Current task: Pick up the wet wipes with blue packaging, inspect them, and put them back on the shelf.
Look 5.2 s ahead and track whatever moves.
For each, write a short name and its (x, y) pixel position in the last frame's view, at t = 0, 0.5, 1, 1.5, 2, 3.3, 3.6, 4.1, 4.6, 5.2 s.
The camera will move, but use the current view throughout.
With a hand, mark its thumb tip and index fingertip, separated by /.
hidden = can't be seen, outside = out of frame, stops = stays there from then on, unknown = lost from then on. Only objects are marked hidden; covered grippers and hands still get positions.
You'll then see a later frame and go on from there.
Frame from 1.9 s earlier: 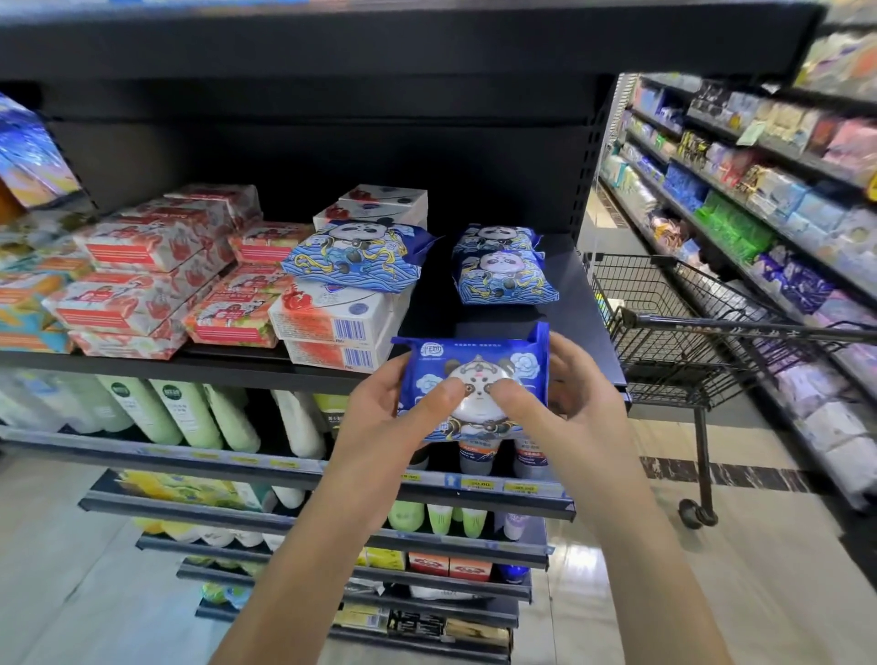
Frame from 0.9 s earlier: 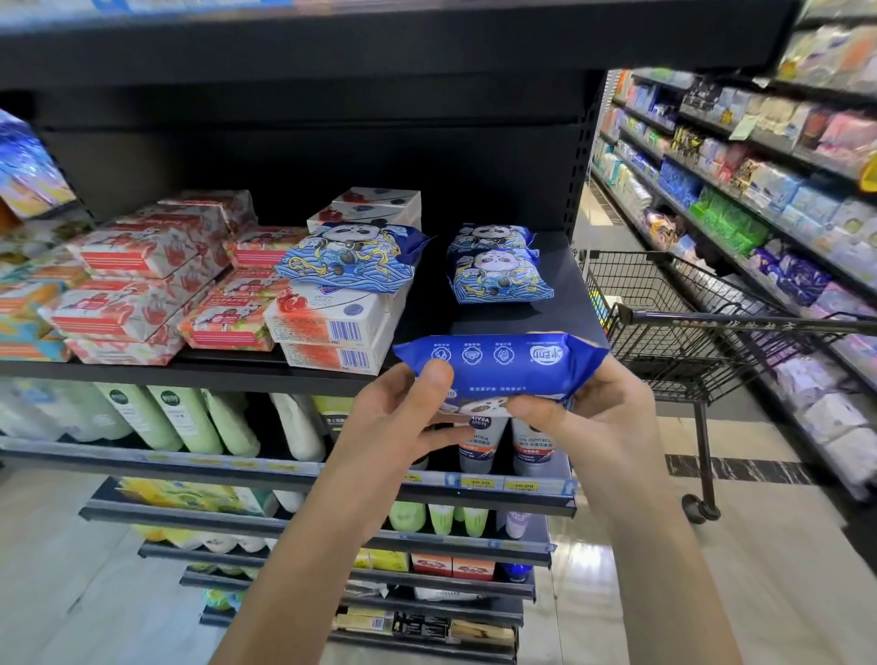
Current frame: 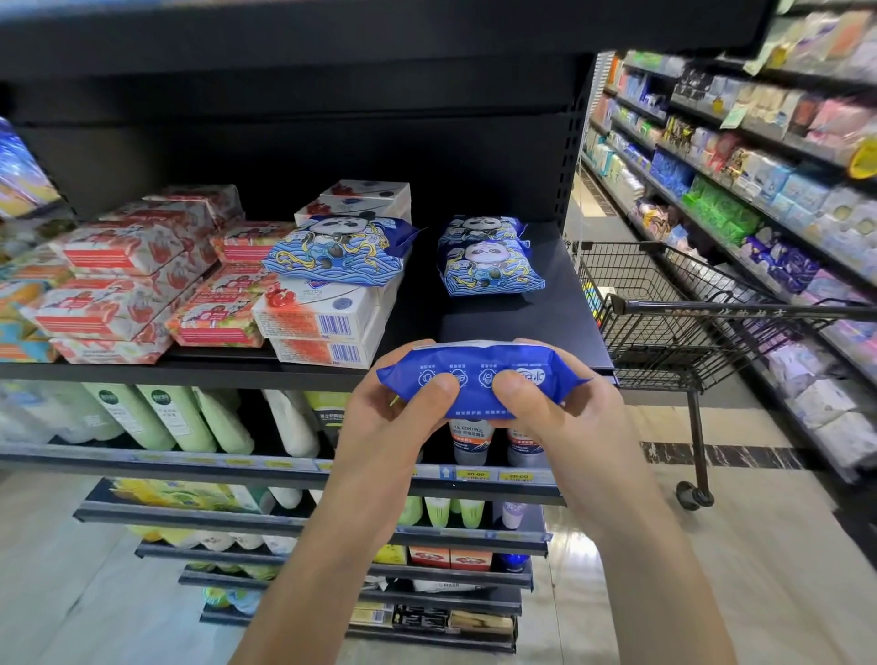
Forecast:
blue panda wet wipes pack: (480, 380) (485, 385) (472, 388) (483, 401) (487, 405) (490, 394) (476, 390) (505, 263) (365, 171) (339, 185)
left hand: (452, 383)/(451, 353) (422, 364)/(455, 361) (440, 396)/(451, 363) (466, 411)/(442, 356) (460, 380)/(455, 388) (424, 382)/(425, 354) (440, 395)/(415, 343) (471, 380)/(453, 330) (458, 389)/(451, 348) (458, 387)/(451, 345)
right hand: (503, 386)/(505, 350) (500, 424)/(534, 321) (505, 380)/(523, 337) (504, 406)/(505, 367) (500, 448)/(520, 379) (504, 449)/(540, 336) (491, 443)/(518, 334) (515, 316)/(539, 229) (378, 198)/(396, 142) (411, 193)/(432, 162)

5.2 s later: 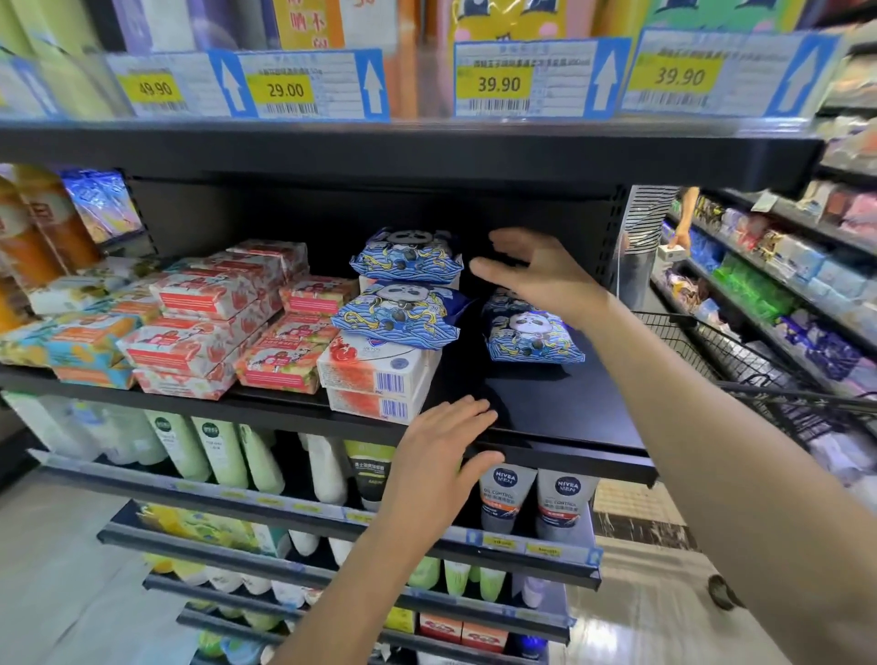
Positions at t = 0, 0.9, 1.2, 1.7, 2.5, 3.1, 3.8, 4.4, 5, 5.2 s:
blue panda wet wipes pack: (532, 336) (551, 387) (513, 455) (499, 477) (527, 474) (532, 482) (530, 483) (526, 491) (539, 483) (545, 485)
left hand: (498, 453)/(493, 410) (493, 431)/(473, 392) (498, 449)/(499, 431) (482, 472)/(488, 448) (477, 464)/(487, 447) (498, 492)/(487, 440) (451, 441)/(470, 446) (495, 510)/(486, 448) (491, 472)/(485, 441) (477, 475)/(484, 459)
right hand: (469, 267)/(487, 239) (555, 434)/(574, 356) (516, 507)/(535, 409) (528, 478)/(528, 445) (538, 504)/(555, 453) (550, 496)/(550, 440) (555, 530)/(585, 421) (557, 492)/(554, 448) (552, 524)/(563, 459) (551, 533)/(568, 462)

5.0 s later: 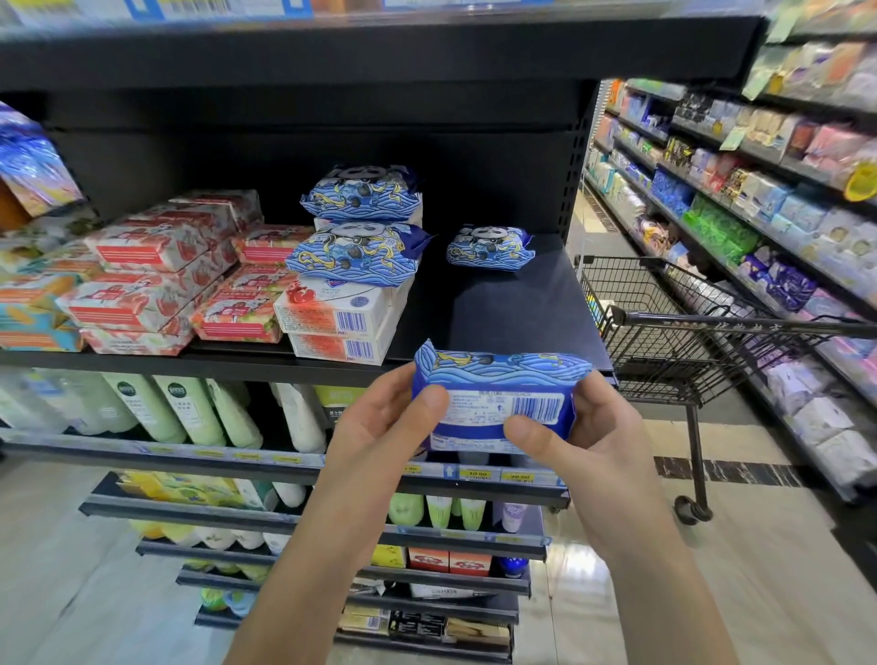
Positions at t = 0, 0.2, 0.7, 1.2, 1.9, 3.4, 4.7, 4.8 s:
blue panda wet wipes pack: (496, 398) (502, 398) (489, 400) (485, 400) (475, 360) (365, 208) stops
blue panda wet wipes pack: (491, 247) (491, 247) (491, 247) (491, 247) (491, 247) (491, 247) (513, 304) (517, 317)
left hand: (449, 391)/(446, 368) (433, 391)/(448, 386) (450, 413)/(438, 362) (464, 428)/(404, 337) (442, 375)/(441, 343) (445, 391)/(456, 357) (454, 380)/(446, 320) (463, 365)/(440, 318)
right hand: (510, 434)/(521, 377) (510, 444)/(526, 379) (506, 433)/(527, 351) (502, 433)/(526, 358) (499, 413)/(517, 318) (435, 211)/(453, 175) (521, 355)/(546, 294) (525, 374)/(547, 304)

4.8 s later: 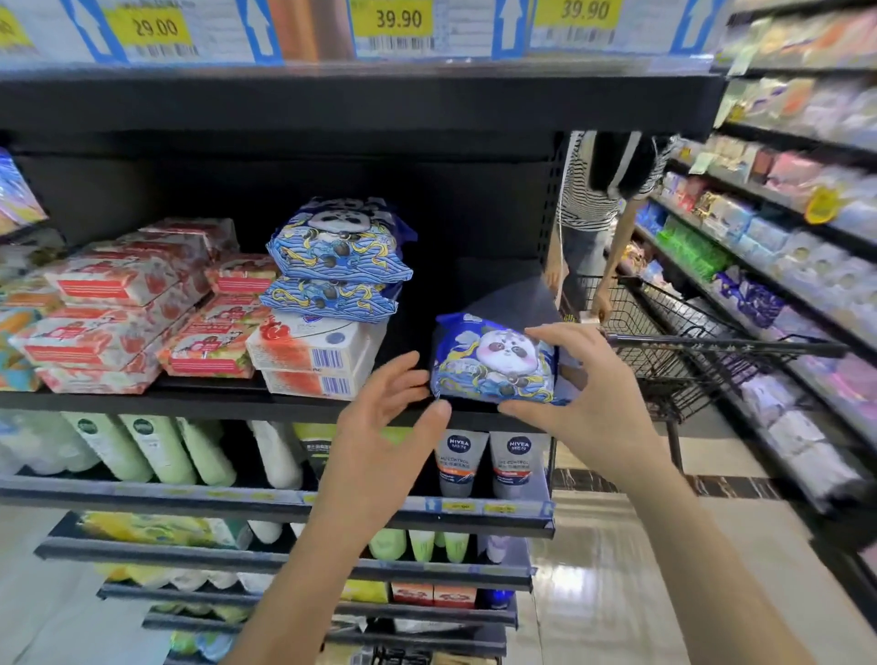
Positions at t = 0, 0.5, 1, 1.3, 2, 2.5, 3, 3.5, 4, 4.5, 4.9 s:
blue panda wet wipes pack: (495, 361) (470, 430) (473, 452) (478, 454) (476, 452) (490, 446) (473, 450) (477, 457) (479, 463) stops
left hand: (443, 404)/(419, 354) (440, 429)/(448, 408) (442, 463)/(445, 420) (433, 437)/(445, 426) (460, 453)/(440, 410) (432, 406)/(441, 417) (449, 443)/(442, 407) (449, 458)/(441, 402) (431, 422)/(437, 440) (437, 451)/(430, 414) (437, 464)/(394, 386)
right hand: (506, 410)/(527, 338) (480, 469)/(528, 343) (493, 440)/(487, 418) (495, 464)/(505, 415) (505, 446)/(507, 402) (507, 468)/(532, 378) (499, 442)/(508, 398) (500, 458)/(500, 418) (499, 508)/(509, 429) (478, 471)/(511, 403) (497, 483)/(521, 402)

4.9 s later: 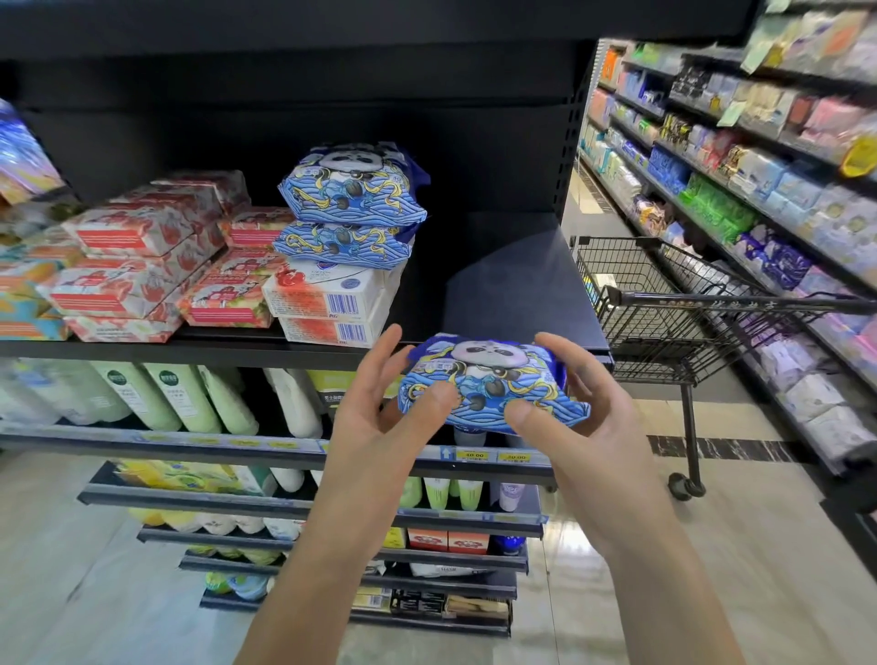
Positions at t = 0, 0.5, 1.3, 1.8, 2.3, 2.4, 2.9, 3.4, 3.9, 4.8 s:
blue panda wet wipes pack: (352, 186) (352, 186) (352, 186) (352, 186) (349, 179) (347, 177) (433, 166) (468, 184) (495, 216) (464, 218)
blue panda wet wipes pack: (491, 384) (497, 354) (506, 208) (457, 180) stops
blue panda wet wipes pack: (344, 243) (344, 243) (344, 243) (344, 243) (344, 243) (344, 243) (342, 234) (358, 235) (358, 235) (454, 306)
left hand: (452, 396)/(408, 328) (444, 369)/(433, 336) (477, 372)/(460, 327) (480, 368)/(464, 324) (470, 355)/(466, 312) (449, 341)/(451, 309) (342, 260)/(301, 200) (360, 261)/(315, 198) (365, 262)/(323, 202) (453, 348)/(415, 261)
right hand: (511, 416)/(535, 342) (501, 413)/(532, 316) (500, 268)/(516, 207) (489, 226)/(484, 168) (358, 224)/(374, 141) (360, 220)/(371, 139) (436, 199)/(462, 132) (474, 215)/(501, 156) (499, 252)/(523, 194) (511, 318)/(501, 240)

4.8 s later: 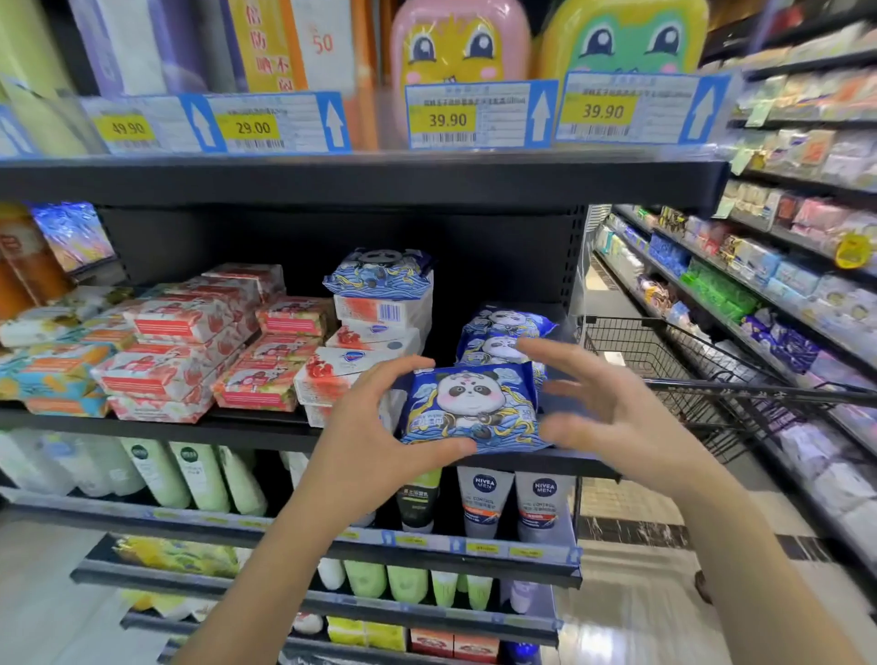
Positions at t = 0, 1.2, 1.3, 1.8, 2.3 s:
blue panda wet wipes pack: (380, 273) (380, 273) (380, 273) (381, 271) (501, 328)
blue panda wet wipes pack: (471, 406) (504, 400) stops
left hand: (470, 448)/(437, 364) (463, 459)/(446, 404) stops
right hand: (525, 424)/(515, 348) (487, 380)/(504, 326) (454, 343)/(471, 288) (384, 293)/(400, 242) (501, 346)/(517, 294)

